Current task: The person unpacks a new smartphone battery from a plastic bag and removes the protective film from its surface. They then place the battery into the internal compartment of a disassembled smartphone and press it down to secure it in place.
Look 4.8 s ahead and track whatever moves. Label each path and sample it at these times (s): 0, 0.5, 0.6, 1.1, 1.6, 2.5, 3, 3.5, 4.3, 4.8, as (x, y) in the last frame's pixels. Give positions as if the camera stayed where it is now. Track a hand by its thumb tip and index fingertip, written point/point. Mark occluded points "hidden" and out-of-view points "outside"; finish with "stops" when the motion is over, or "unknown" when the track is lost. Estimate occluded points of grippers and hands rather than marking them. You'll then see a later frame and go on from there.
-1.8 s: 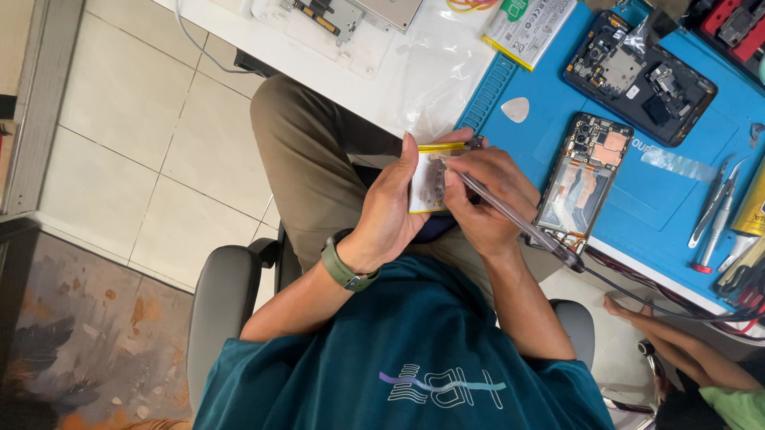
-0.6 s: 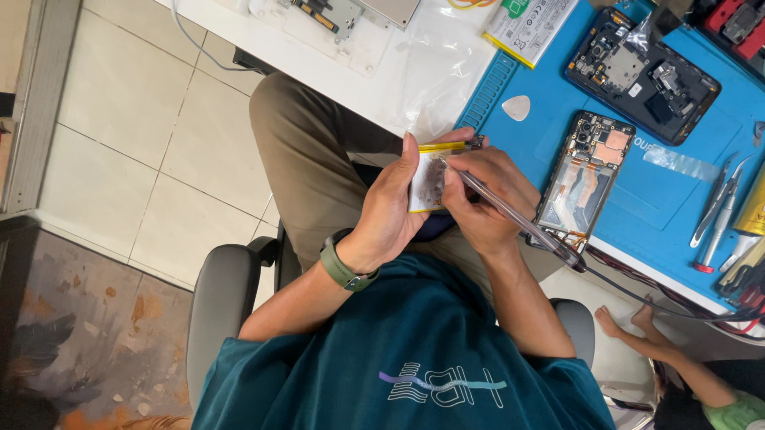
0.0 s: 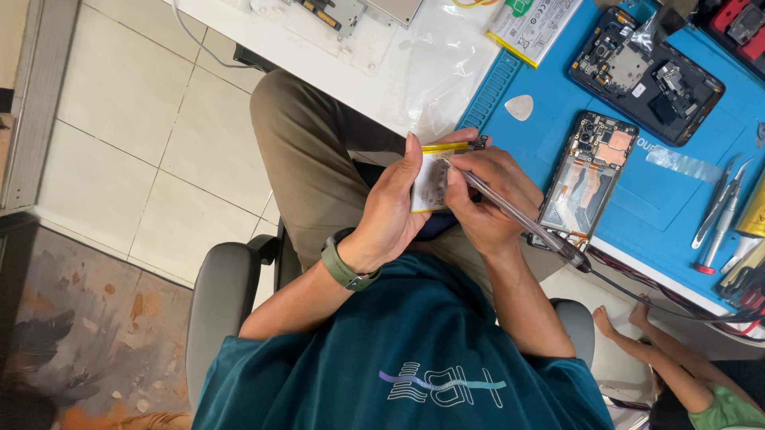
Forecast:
white battery with yellow edges: (438, 178) (436, 178) (436, 179) (436, 179) (437, 178) (474, 179) (499, 179) (505, 183) stops
clear ballpoint pen: (518, 215) (516, 218) (514, 215) (512, 216) (517, 215) (602, 285) (602, 267) (619, 268) (588, 226) (582, 228)
opened smartphone with copper shield: (588, 180) (588, 180) (588, 180) (588, 180) (588, 180) (588, 180) (588, 180) (613, 183) (606, 180) (606, 180)
left hand: (415, 140)/(472, 142) (414, 141)/(472, 143) (415, 140)/(473, 142) (415, 139)/(474, 149) (415, 142)/(472, 154) (444, 143)/(517, 144) (472, 145)/(534, 149) (481, 146)/(543, 151) (486, 142)/(540, 155) (484, 144)/(535, 163)
right hand: (447, 167)/(454, 168) (456, 166)/(458, 162) (448, 168)/(453, 167) (441, 169)/(446, 168) (447, 164)/(451, 166) (567, 233)/(571, 218) (568, 229)/(630, 228) (587, 234)/(660, 227) (541, 178)/(535, 166) (531, 177)/(523, 174)

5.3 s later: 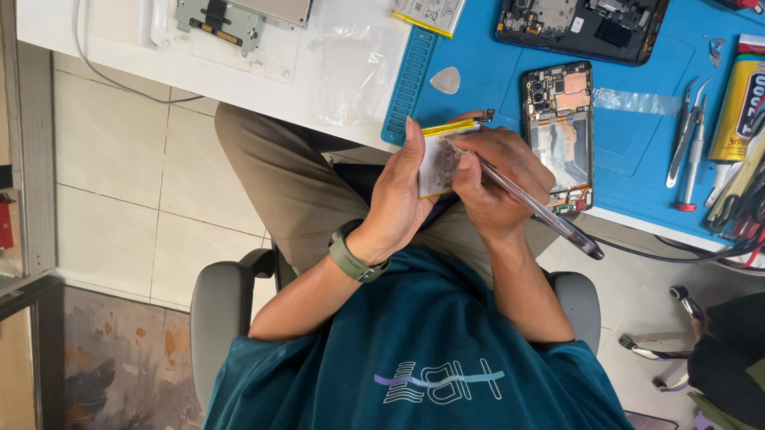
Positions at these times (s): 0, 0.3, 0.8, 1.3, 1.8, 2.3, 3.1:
white battery with yellow edges: (446, 159) (446, 160) (445, 159) (444, 159) (444, 160) (440, 163) (441, 174)
clear ballpoint pen: (525, 198) (532, 198) (527, 197) (528, 198) (530, 199) (534, 222) (493, 316)
left hand: (414, 130)/(473, 134) (412, 129)/(475, 131) (413, 130)/(471, 132) (411, 129)/(472, 131) (411, 130)/(472, 132) (400, 140)/(474, 125) (397, 270)/(466, 173)
right hand: (465, 151)/(459, 152) (471, 153)/(467, 152) (468, 148)/(463, 149) (470, 149)/(464, 149) (473, 148)/(467, 147) (510, 173)/(497, 147) (445, 249)/(473, 255)

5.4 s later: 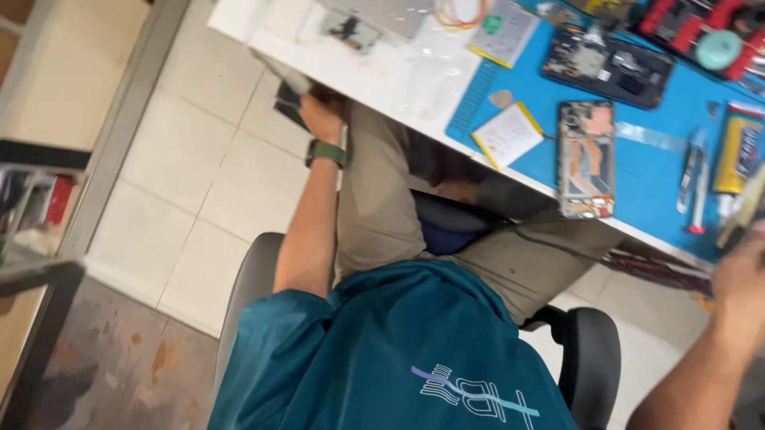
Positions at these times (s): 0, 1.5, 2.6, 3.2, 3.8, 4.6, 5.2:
white battery with yellow edges: (507, 135) (503, 127) (527, 98) (527, 98) (527, 98) (527, 98) (526, 114)
wrinkled silver battery with yellow edges: (503, 33) (493, 20) (558, 124) (585, 140) (577, 120) (470, 8) (483, 23)
green pull tab film: (491, 24) (482, 14) hidden (603, 174) (575, 164) (574, 165) (589, 160)
left hand: (347, 93)/(342, 86) (519, 163)/(500, 95) (545, 154)/(546, 110) (551, 172)/(560, 128) (535, 153)/(521, 138) (448, 26)/outside (506, 165)/(499, 96)

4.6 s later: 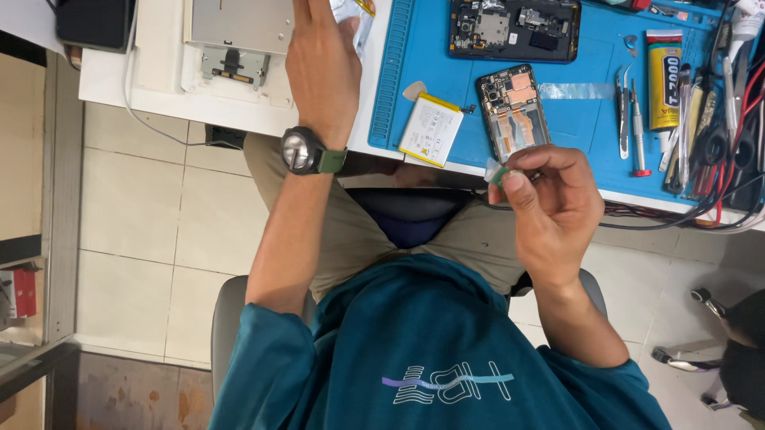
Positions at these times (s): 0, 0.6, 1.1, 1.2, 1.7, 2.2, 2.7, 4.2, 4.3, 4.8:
white battery with yellow edges: (430, 130) (440, 124) (489, 135) (491, 141) (503, 171) (504, 172) (507, 172) (486, 173) stops
wrinkled silver battery with yellow edges: (355, 19) (347, 51) stops
green pull tab film: (497, 174) (514, 162) (528, 181) (525, 188) (526, 207) (519, 207) stops
left hand: (351, 31)/outside (449, 162)/(420, 97) (467, 167)/(480, 106) (461, 167)/(490, 106) (492, 193)/(465, 125) (506, 209)/(465, 125) (515, 217)/(469, 127) (510, 214)/(466, 131) stops
right hand: (510, 181)/(523, 175) (521, 173)/(532, 149) (541, 191)/(546, 176) (537, 199)/(546, 182) (540, 216)/(569, 185) (533, 213)/(556, 176) (534, 211)/(554, 174) (533, 209)/(559, 180) stops

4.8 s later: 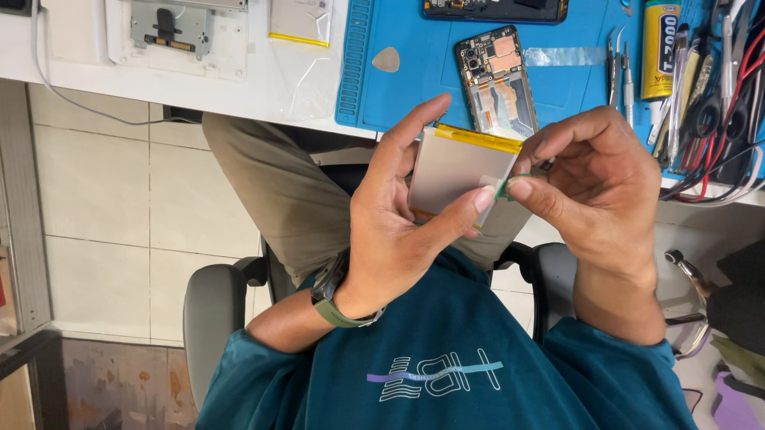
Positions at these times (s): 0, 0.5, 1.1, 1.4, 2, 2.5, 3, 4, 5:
white battery with yellow edges: (463, 174) (469, 178) (468, 181) (466, 182) (478, 151) (436, 211) (548, 180) (609, 132) (479, 96)
opened smartphone with copper shield: (496, 90) (496, 90) (496, 90) (496, 90) (496, 90) (496, 90) (496, 90) (472, 106) (464, 99)
green pull tab film: (501, 190) (507, 194) (504, 208) (486, 186) (457, 151) (421, 209) (548, 197) (632, 159) (476, 114)
left hand: (487, 204)/(442, 107) (483, 206)/(442, 107) (491, 213)/(458, 104) (477, 183)/(506, 118) (446, 148)/(495, 138) (437, 216)/(433, 218) (535, 224)/(530, 196) (476, 152)/(487, 151) (486, 243)/(489, 182)
right hand: (516, 193)/(547, 162) (522, 199)/(559, 166) (518, 208)/(574, 185) (490, 196)/(533, 184) (502, 195)/(517, 161) (453, 236)/(473, 208) (528, 214)/(550, 182) (610, 171)/(627, 165) (495, 126)/(494, 123)

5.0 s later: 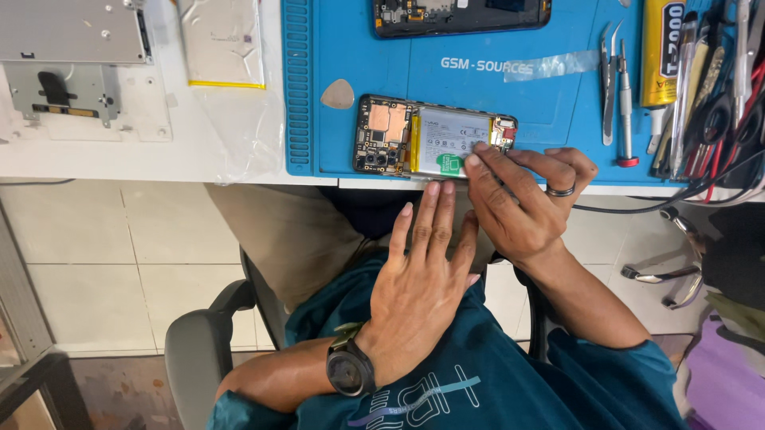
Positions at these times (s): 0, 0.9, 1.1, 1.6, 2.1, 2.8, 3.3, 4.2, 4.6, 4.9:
white battery with yellow edges: (452, 143) (455, 146) (456, 146) (451, 145) (451, 147) (450, 152) (476, 193) (480, 228) (461, 223) (427, 224)
opened smartphone with copper shield: (435, 140) (437, 143) (436, 143) (435, 143) (438, 147) (434, 150) (450, 178) (501, 203) (472, 198) (427, 206)
green pull tab film: (449, 164) (450, 167) (449, 167) (444, 167) (446, 169) (443, 172) (451, 210) (444, 237) (435, 233) (401, 233)
left hand: (474, 282)/(472, 224) (475, 289)/(462, 227) (475, 289)/(462, 229) (475, 289)/(459, 230) (472, 269)/(465, 222) (413, 242)/(415, 236) (435, 253)/(433, 195) (424, 247)/(442, 250) (420, 235)/(432, 241) (377, 224)/(397, 229)
right hand: (473, 173)/(471, 169) (473, 176)/(470, 168) (474, 167)/(468, 166) (465, 165)/(458, 165) (500, 189)/(500, 169) (459, 212)/(494, 120) (450, 237)/(558, 161) (510, 287)/(539, 210) (514, 213)/(509, 202) (457, 255)/(465, 214)

